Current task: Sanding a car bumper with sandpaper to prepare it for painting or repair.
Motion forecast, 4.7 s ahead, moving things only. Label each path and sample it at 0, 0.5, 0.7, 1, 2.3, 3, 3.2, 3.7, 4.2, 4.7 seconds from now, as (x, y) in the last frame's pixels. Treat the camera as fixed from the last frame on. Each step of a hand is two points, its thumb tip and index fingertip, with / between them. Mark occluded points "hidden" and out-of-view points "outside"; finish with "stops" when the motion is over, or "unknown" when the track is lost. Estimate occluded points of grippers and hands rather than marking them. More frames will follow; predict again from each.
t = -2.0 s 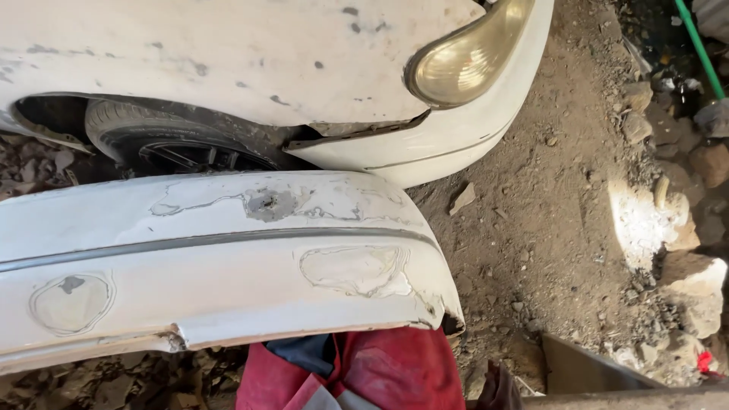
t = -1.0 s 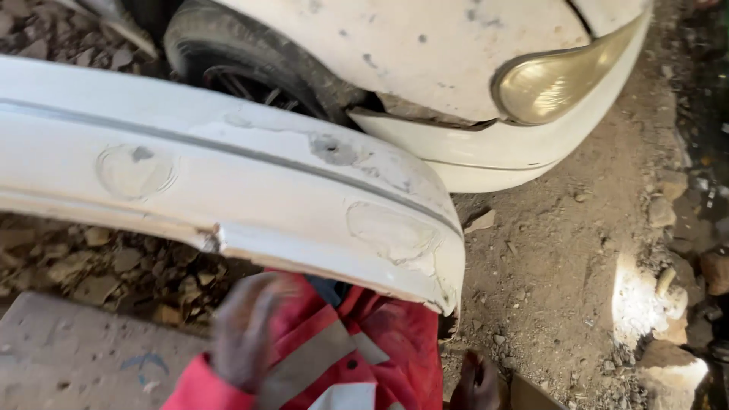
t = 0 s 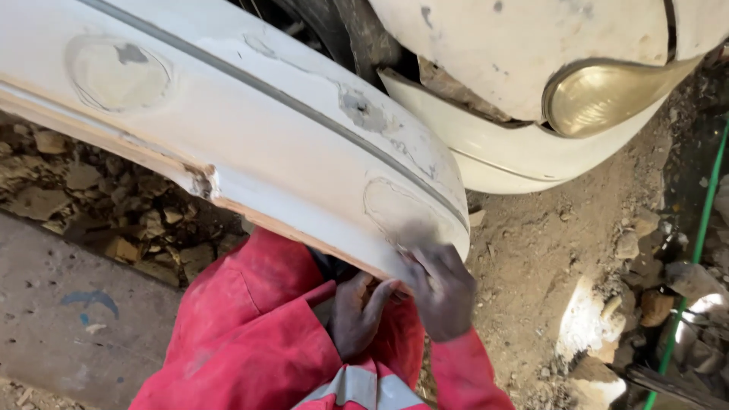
folded piece of sandpaper: (404, 251) (395, 246) (402, 244) (409, 267) (385, 237) (416, 258) (426, 264) (440, 275) (418, 259) (425, 261)
right hand: (413, 257)/(410, 247) (400, 251)/(398, 241) (411, 254)/(406, 246) (413, 265)/(414, 257) (393, 240)/(390, 235) (425, 260)/(417, 253) (429, 264)/(425, 257) (444, 275)/(442, 268) (430, 265)/(430, 263) (431, 266)/(428, 257)

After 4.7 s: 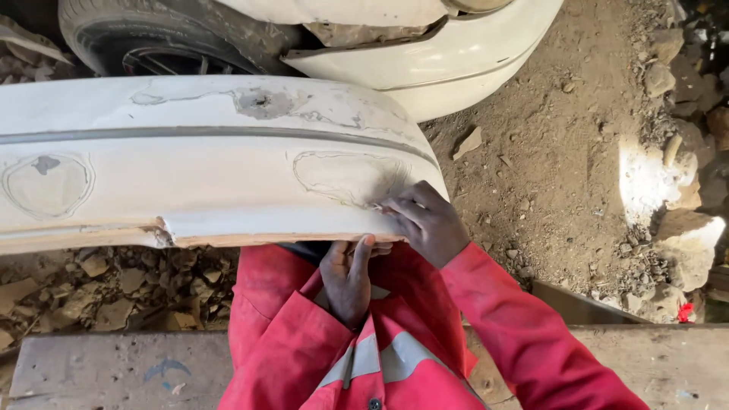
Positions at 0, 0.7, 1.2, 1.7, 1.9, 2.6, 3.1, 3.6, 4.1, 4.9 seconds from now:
folded piece of sandpaper: (385, 208) (360, 214) (360, 207) (371, 213) (336, 210) (491, 286) (515, 294) (510, 287) (512, 283) (522, 287)
left hand: (368, 239)/(376, 243) (368, 243)/(378, 242) (367, 240)/(372, 240) (371, 240)/(376, 245) (369, 242)/(372, 244) (378, 268)/(366, 247) (428, 279)/(399, 224) (443, 294)/(430, 238) (435, 271)/(425, 233) (424, 263)/(427, 240)
right hand: (392, 210)/(386, 205) (367, 230)/(363, 208) (365, 212)/(357, 205) (374, 215)/(367, 207) (347, 212)/(339, 202) (490, 283)/(489, 271) (511, 289)/(514, 279) (510, 284)/(505, 279) (520, 280)/(508, 288) (523, 285)/(521, 271)

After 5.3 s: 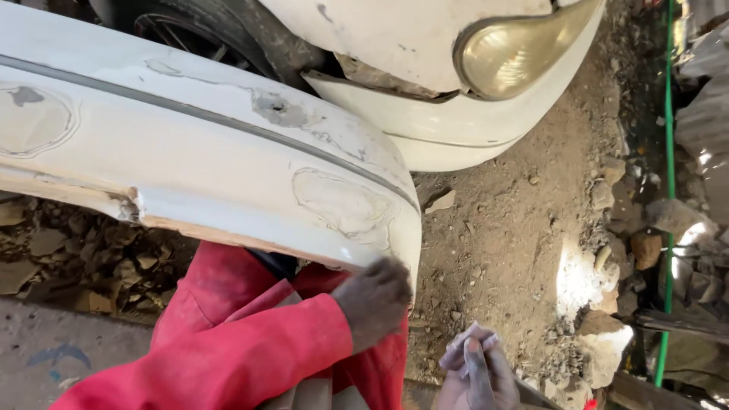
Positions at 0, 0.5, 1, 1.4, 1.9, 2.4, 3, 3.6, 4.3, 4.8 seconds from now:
folded piece of sandpaper: (468, 346) (464, 354) (466, 351) (447, 353) (433, 361) (433, 340) (439, 348) (441, 306) (336, 227) (340, 233)
left hand: (398, 317)/(402, 289) (393, 308)/(404, 283) (422, 343)/(422, 296) (397, 321)/(405, 264) (418, 318)/(428, 292) (376, 270)/(390, 269) (401, 310)/(410, 249) (370, 296)/(365, 297) (343, 263)/(345, 270) (341, 262)/(346, 272)
right hand: (475, 347)/(474, 337) (468, 349)/(471, 340) (470, 351)/(477, 346) (447, 350)/(453, 344) (435, 357)/(437, 355) (438, 336)/(438, 331) (441, 345)/(444, 341) (441, 302)/(440, 298) (348, 230)/(344, 225) (347, 232)/(343, 225)

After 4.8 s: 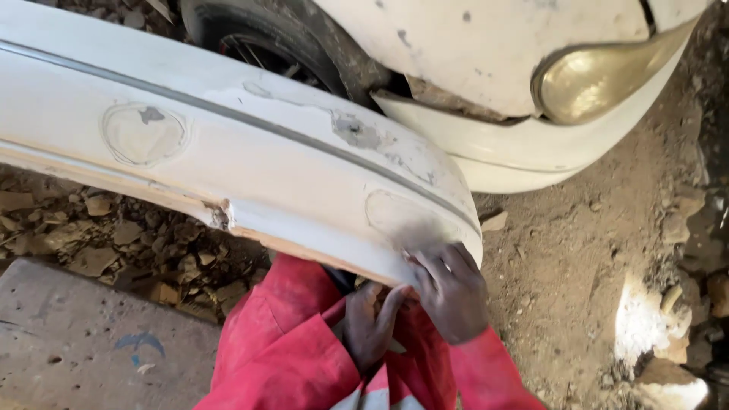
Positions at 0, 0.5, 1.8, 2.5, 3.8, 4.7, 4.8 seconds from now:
folded piece of sandpaper: (409, 257) (412, 255) (392, 240) (382, 235) (393, 252) (396, 248) (376, 229)
left hand: (405, 285)/(409, 295) (399, 287)/(405, 288) (400, 285)/(402, 296) (396, 286)/(400, 296) stops
right hand: (415, 256)/(412, 250) (413, 260)/(408, 255) (399, 246)/(396, 240) (387, 241)/(382, 235) (393, 247)/(399, 245) (396, 247)/(399, 243) (384, 230)/(385, 227)

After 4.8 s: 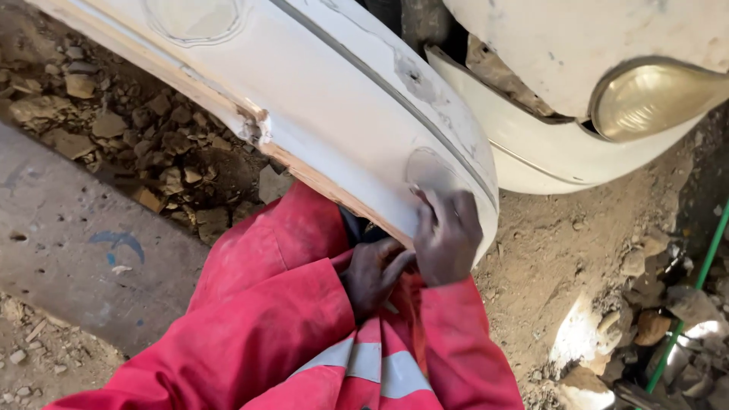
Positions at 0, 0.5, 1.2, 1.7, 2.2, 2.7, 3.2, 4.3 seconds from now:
folded piece of sandpaper: (416, 191) (414, 183) (425, 207) (470, 242) (506, 312) (526, 331) (522, 322) (527, 331)
left hand: (416, 247)/(409, 261) (419, 247)/(410, 264) (415, 255)/(406, 269) (414, 268)/(408, 263) (474, 331)/(467, 272) (459, 316)/(466, 257) (453, 330)/(466, 279) (449, 329)/(468, 278)
right hand: (424, 195)/(425, 191) (422, 188)/(421, 185) (427, 211)/(429, 201) (474, 248)/(475, 242) (506, 308)/(510, 303) (531, 323)/(532, 318) (529, 320)/(528, 314) (536, 326)/(535, 322)

